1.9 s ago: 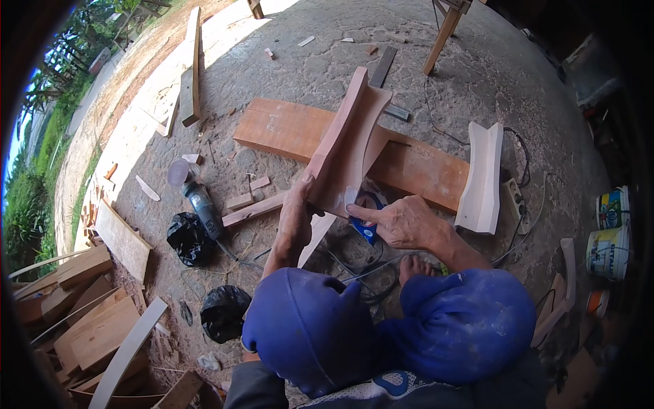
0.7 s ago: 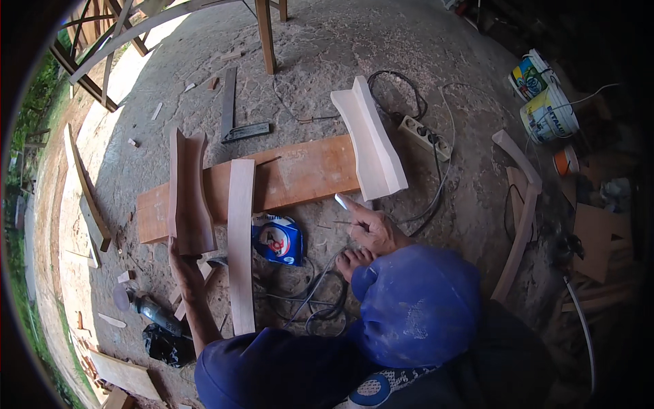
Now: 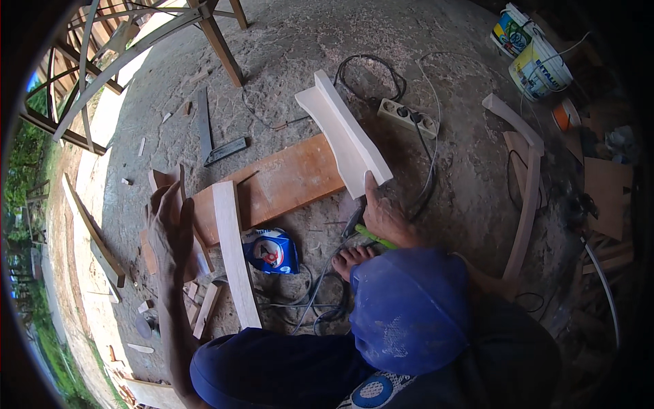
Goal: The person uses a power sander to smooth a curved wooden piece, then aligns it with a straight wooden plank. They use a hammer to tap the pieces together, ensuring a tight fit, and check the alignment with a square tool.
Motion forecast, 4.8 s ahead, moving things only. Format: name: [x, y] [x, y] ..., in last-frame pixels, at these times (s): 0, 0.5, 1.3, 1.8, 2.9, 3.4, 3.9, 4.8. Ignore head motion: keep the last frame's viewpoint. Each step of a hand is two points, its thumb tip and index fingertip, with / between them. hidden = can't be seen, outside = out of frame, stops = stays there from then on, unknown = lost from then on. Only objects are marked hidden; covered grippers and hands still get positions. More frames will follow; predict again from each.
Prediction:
left hand: [190, 201]/[176, 183] [367, 160]/[369, 134] [370, 158]/[369, 134] [370, 156]/[368, 133] [372, 156]/[371, 132] [369, 157]/[367, 131] [370, 157]/[369, 134] [313, 139]/[298, 109]
right hand: [371, 211]/[373, 173] [371, 218]/[365, 181] [381, 208]/[378, 169] [384, 213]/[374, 179] [376, 228]/[363, 194] [367, 224]/[357, 188] [381, 218]/[375, 184] [363, 222]/[361, 183]

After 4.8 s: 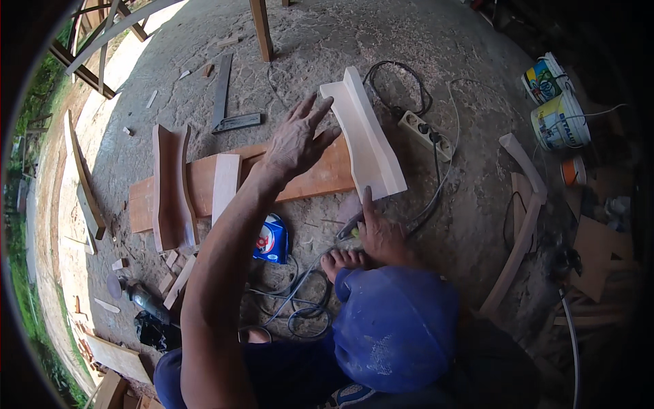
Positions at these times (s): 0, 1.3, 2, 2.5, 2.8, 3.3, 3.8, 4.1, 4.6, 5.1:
pale curved wooden leg piece: [365, 135] [364, 135] [356, 124] [355, 118] stops
long pale wooden slat: [224, 199] [222, 256] [146, 265] [125, 236] [134, 238] [170, 224] [165, 194] [148, 167] [213, 171] [238, 198]
left hand: [337, 132]/[328, 97] [245, 185]/[247, 165] [187, 238]/[193, 217] [55, 177]/[78, 146] [77, 183]/[93, 151] [79, 198]/[102, 167] [73, 154]/[97, 139] [61, 125]/[83, 120] [113, 174]/[126, 158] [143, 228]/[160, 199]
right hand: [362, 227]/[370, 189] [385, 171]/[401, 135] [380, 145]/[387, 111] [378, 139]/[390, 105] [377, 141]/[389, 107] [377, 144]/[392, 108] [377, 146]/[393, 113] [369, 147]/[386, 112] [364, 137]/[378, 115] [366, 130]/[376, 111]

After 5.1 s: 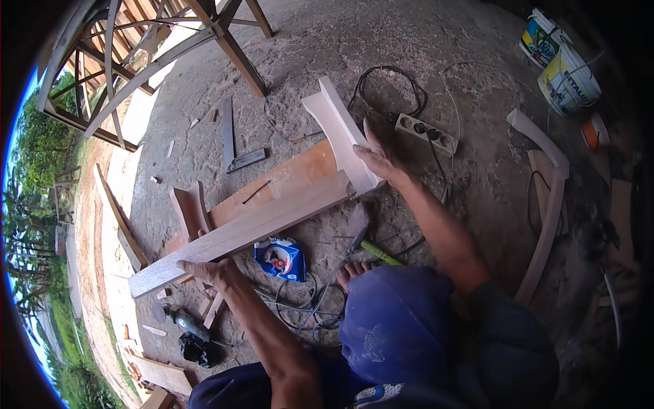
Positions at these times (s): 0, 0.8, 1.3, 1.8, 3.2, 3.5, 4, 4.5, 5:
reddish curved wooden leg piece: [196, 227] [196, 227] [196, 227] [196, 227] [177, 276] [174, 274] [178, 265] [176, 234] [176, 234]
pale curved wooden leg piece: [343, 135] [329, 135] [273, 170] [277, 166] [276, 157] [271, 163] [258, 158] [319, 132] [307, 113]
long pale wooden slat: [243, 231] [260, 226] [257, 230] [243, 228] [255, 219] [251, 224] [252, 227] [270, 217] [262, 218]
left hand: [175, 264]/[187, 239] [204, 259]/[214, 235] [213, 254]/[224, 235] [219, 238]/[231, 227] [179, 298]/[184, 291] [173, 296]/[180, 291] [165, 280]/[163, 283] [347, 207]/[335, 168] [333, 189]/[321, 160]
right hand: [355, 145]/[365, 123] [352, 139]/[365, 114] [340, 155]/[336, 116] [351, 195]/[316, 163] [346, 199]/[325, 169] [344, 200]/[327, 170] [329, 194]/[309, 160] [360, 146]/[363, 128] [334, 138]/[334, 124]

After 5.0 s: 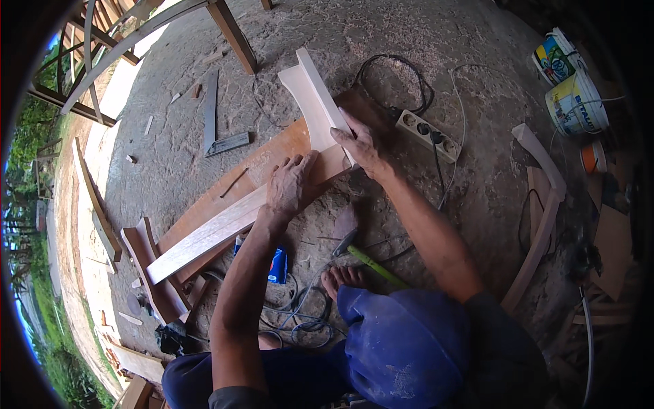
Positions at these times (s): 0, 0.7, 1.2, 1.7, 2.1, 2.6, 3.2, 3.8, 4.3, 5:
pale curved wooden leg piece: [320, 110] [318, 139] [318, 139] [318, 139] [318, 139] [398, 129] [397, 113] [393, 116] [385, 119] [376, 119]
long pale wooden slat: [245, 212] [241, 216] [237, 211] [245, 207] [269, 202] [269, 199] [267, 195] stops
wide reddish-brown plank: [255, 177] [253, 181] [257, 181] [268, 176] [288, 170] [276, 165] stops
left hand: [327, 185]/[316, 152] [322, 200]/[316, 165] [318, 217]/[319, 179] [333, 219]/[335, 182] [359, 211]/[364, 172] [359, 202]/[362, 167] [363, 188]/[361, 155] [367, 189]/[359, 156] [368, 188]/[359, 156] [354, 188]/[357, 157]
right hand: [336, 129]/[335, 112] [349, 121]/[346, 107] [385, 183]/[375, 146] [401, 183]/[393, 155] [410, 166]/[404, 147] [381, 144]/[379, 114] [380, 130]/[381, 101] [380, 130]/[383, 99] [380, 130]/[383, 98] [373, 128]/[379, 100]

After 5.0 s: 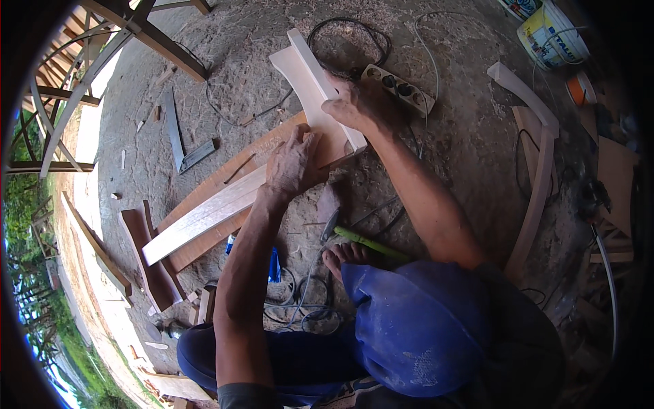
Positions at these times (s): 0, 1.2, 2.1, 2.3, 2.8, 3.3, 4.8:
hammer with green handle: [359, 238] [359, 238] [359, 238] [359, 238] [359, 238] [359, 238] [352, 156]
small metal nail: hidden hidden hidden hidden [317, 182] [324, 165] [330, 145]
left hand: [325, 169]/[319, 137] [288, 182]/[281, 134] [194, 250]/[191, 232] [208, 232]/[206, 214] [306, 187]/[313, 185] [328, 162]/[327, 165] [328, 157]/[327, 145]
right hand: [325, 103]/[327, 72] [320, 92]/[335, 59] [300, 227]/[291, 221] [295, 232]/[289, 224] [319, 194]/[320, 171] [353, 197]/[355, 177] [380, 196]/[369, 162]

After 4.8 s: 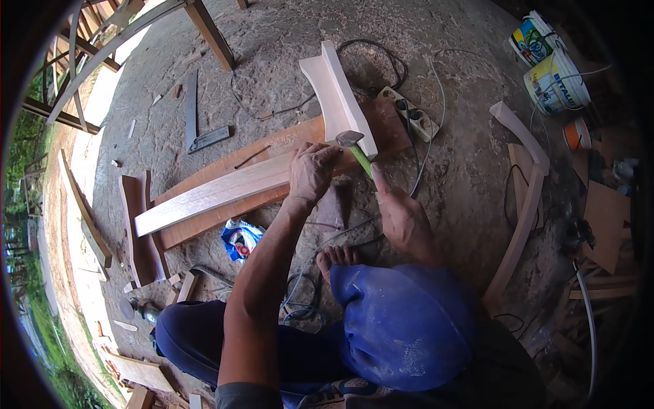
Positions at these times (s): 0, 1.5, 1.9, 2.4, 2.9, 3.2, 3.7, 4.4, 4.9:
hammer with green handle: [363, 160] [381, 173] [407, 152] [398, 173] [391, 153] [370, 155] [376, 160] [557, 205] [378, 157]
left hand: [336, 160]/[338, 150] [336, 173]/[329, 138] [339, 172]/[332, 137] [337, 170]/[332, 138] [338, 173]/[333, 139] [340, 172]/[332, 137] [343, 171]/[334, 138] [339, 173]/[334, 138] [345, 173]/[338, 140]
right hand: [382, 200]/[378, 166] [391, 203]/[391, 172] [409, 187]/[413, 154] [403, 187]/[405, 166] [399, 195]/[397, 158] [389, 193]/[382, 158] [393, 196]/[387, 161] [413, 189]/[424, 144] [408, 184]/[420, 155]

